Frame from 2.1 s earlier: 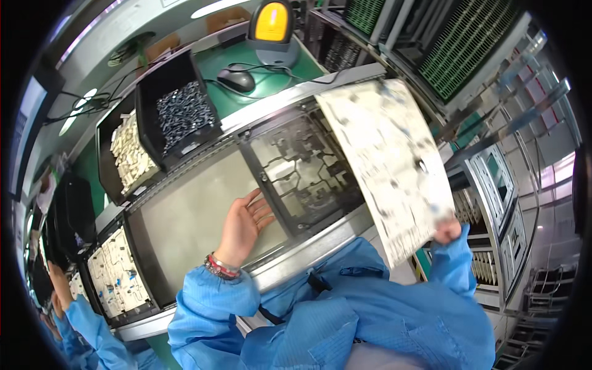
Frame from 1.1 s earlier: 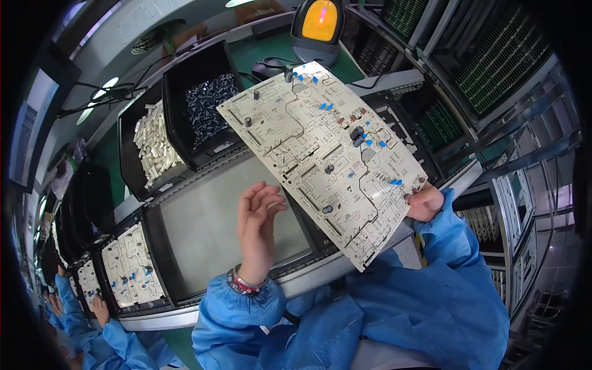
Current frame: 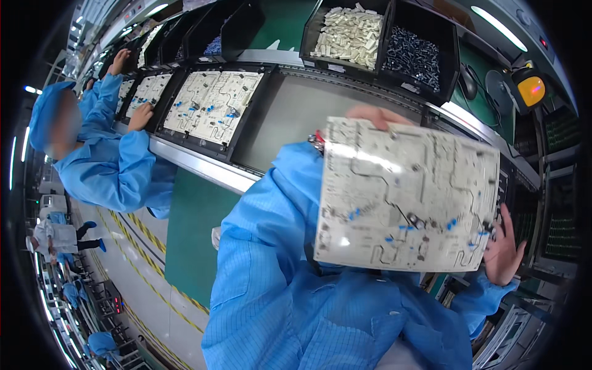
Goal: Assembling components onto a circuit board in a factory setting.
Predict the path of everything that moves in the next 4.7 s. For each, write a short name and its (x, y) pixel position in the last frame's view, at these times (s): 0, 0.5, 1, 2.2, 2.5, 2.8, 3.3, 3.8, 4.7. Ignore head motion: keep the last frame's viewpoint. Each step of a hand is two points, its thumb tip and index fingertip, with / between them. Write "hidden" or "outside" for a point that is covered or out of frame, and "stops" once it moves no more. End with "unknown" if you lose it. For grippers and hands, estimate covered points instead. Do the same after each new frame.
cream circuit board: (409, 196) (470, 186) (458, 192) (446, 181) stops
left hand: (378, 125)/(412, 129) (398, 111)/(415, 119) (391, 126)/(404, 129) (402, 208)/(422, 193) (398, 204)/(422, 193) (411, 181)/(429, 178) (414, 118)/(428, 105) (412, 122)/(431, 115) (387, 168)/(398, 134)
right hand: (523, 241)/(500, 205) (512, 236)/(513, 225) (504, 228)/(510, 218) (459, 240)/(464, 223) (458, 236)/(458, 224) (478, 228)/(477, 214) (487, 250)/(488, 236) (484, 170)/(484, 157) (497, 158)/(501, 155)

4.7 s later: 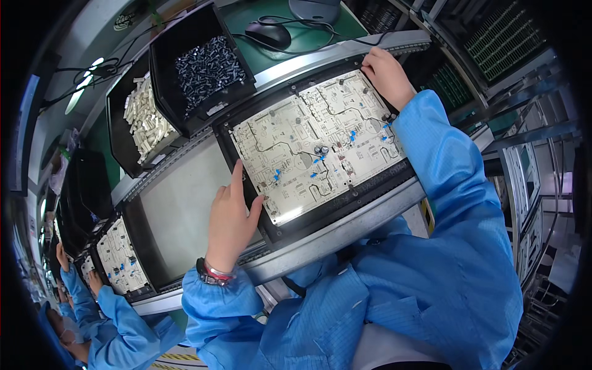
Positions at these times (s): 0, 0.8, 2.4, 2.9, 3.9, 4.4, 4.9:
small black component: hidden hidden (334, 171) (332, 172) (312, 181) stops
left hand: (257, 200)/(238, 165) (163, 131)/(156, 117) (278, 152)/(275, 138) (283, 149)/(281, 133) (331, 135)/(330, 112) (329, 139)/(325, 136) (172, 118)/(172, 116)
right hand: (363, 70)/(365, 63) (222, 82)/(223, 83) (339, 172)/(334, 167) (335, 173)/(331, 168) (381, 88)/(379, 82) (260, 87)/(256, 86) (227, 80)/(224, 79)

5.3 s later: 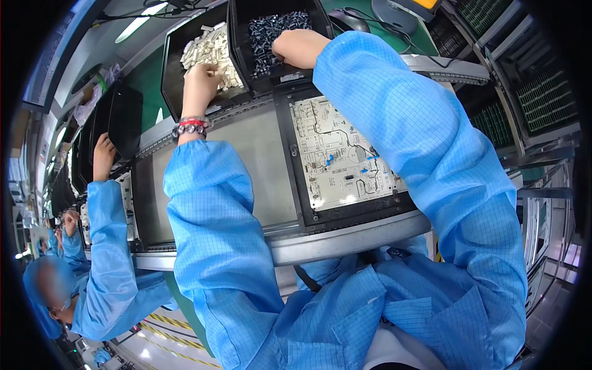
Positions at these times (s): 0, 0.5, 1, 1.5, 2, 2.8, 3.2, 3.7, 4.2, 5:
small black component: hidden hidden (368, 79) (422, 153) (416, 161) (410, 161) (411, 161) stops
white plastic connector: hidden (261, 92) (296, 119) (377, 140) (373, 144) (375, 143) (377, 143) (407, 121) hidden hidden
left hand: (218, 76)/(216, 68) (253, 98)/(259, 82) (289, 126)/(293, 109) (368, 144)/(376, 130) (364, 148)/(372, 135) unknown
right hand: (289, 56)/(284, 54) (295, 60)/(290, 59) (379, 82)/(365, 74) (422, 157)/(417, 150) (414, 166)/(412, 161) (415, 163)/(412, 159) (414, 165)/(413, 161) (416, 168)/(407, 162) (474, 119)/(473, 112) (474, 124)/(472, 119)

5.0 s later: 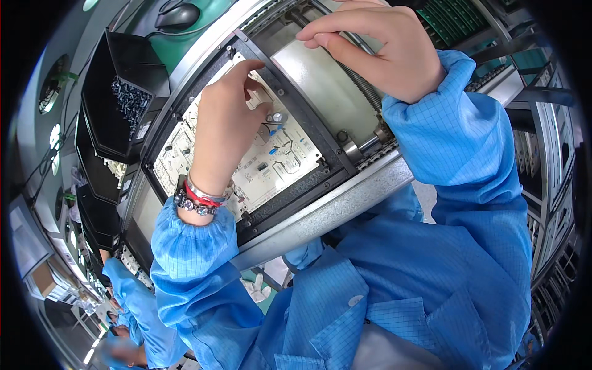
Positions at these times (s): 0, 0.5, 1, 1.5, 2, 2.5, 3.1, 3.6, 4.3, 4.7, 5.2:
black board carrier tray: hidden hidden outside (412, 358) (415, 357) (383, 362) (392, 343) (378, 358) (353, 362) (345, 349) outside
stack of black carrier trays: hidden hidden outside (410, 352) (414, 350) (385, 351) (399, 328) (389, 337) (353, 344) (348, 336) (348, 336)
left hand: (266, 105)/(263, 69) (273, 89)/(278, 65) (201, 356)/(178, 355) (388, 347)/(395, 361) (404, 346)/(399, 357) (375, 341)/(363, 358) (395, 356)/(404, 343) outside/(380, 358) outside (345, 360)/(345, 358) outside
right hand: (331, 42)/(315, 38) (330, 53)/(321, 53) (263, 99)/(302, 85) (218, 38)/(269, 18) (148, 53)/(160, 27) (338, 359)/(328, 343) (356, 356)/(356, 341) (346, 363)/(349, 346) (362, 346)/(355, 334) (352, 341)/(346, 341) outside

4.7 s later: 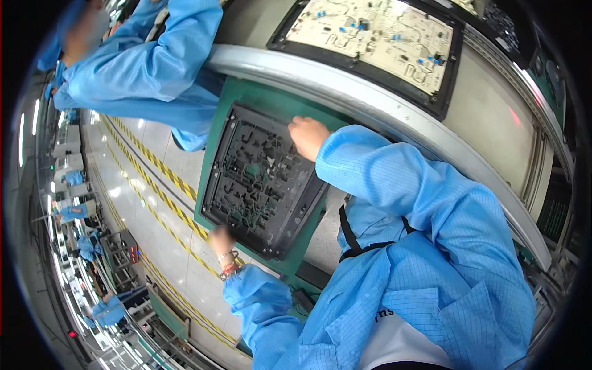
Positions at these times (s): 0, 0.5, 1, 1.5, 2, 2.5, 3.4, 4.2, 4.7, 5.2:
cream circuit board: hidden hidden hidden hidden hidden hidden (476, 309) (544, 223) (564, 150) (558, 146)
black board carrier tray: (257, 180) (355, 177) (514, 169) (516, 158) stops
left hand: (221, 227)/(221, 230) (220, 240)/(227, 229) (491, 117)/(484, 112) (490, 96)/(483, 93) (502, 98)/(496, 101) (513, 105)/(507, 105) (571, 204)/(575, 161) unknown
right hand: (300, 142)/(296, 134) (419, 207)/(421, 169) (545, 237)/(548, 224) (540, 222)/(541, 211) (515, 303)/(520, 299) (489, 331)/(488, 325) (464, 312)/(463, 311) (517, 288)/(532, 263) (557, 190)/(558, 176) (556, 199)/(555, 183)

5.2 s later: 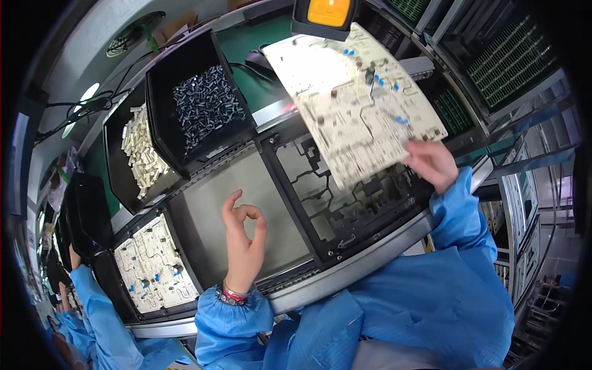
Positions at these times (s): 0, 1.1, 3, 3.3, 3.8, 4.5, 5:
cream circuit board: (356, 104) (330, 168) (335, 176) (332, 181) stops
left hand: (260, 220)/(240, 193) (305, 263)/(266, 193) (276, 234)/(282, 218) (305, 263)/(306, 228) (295, 254)/(304, 228) (283, 244)/(293, 226) (255, 174)/(259, 150)
right hand: (410, 146)/(395, 128) (413, 230)/(389, 189) (415, 169)/(409, 139) (384, 222)/(371, 203) (430, 181)/(422, 163) (420, 181)/(416, 175) (327, 121)/(317, 108)

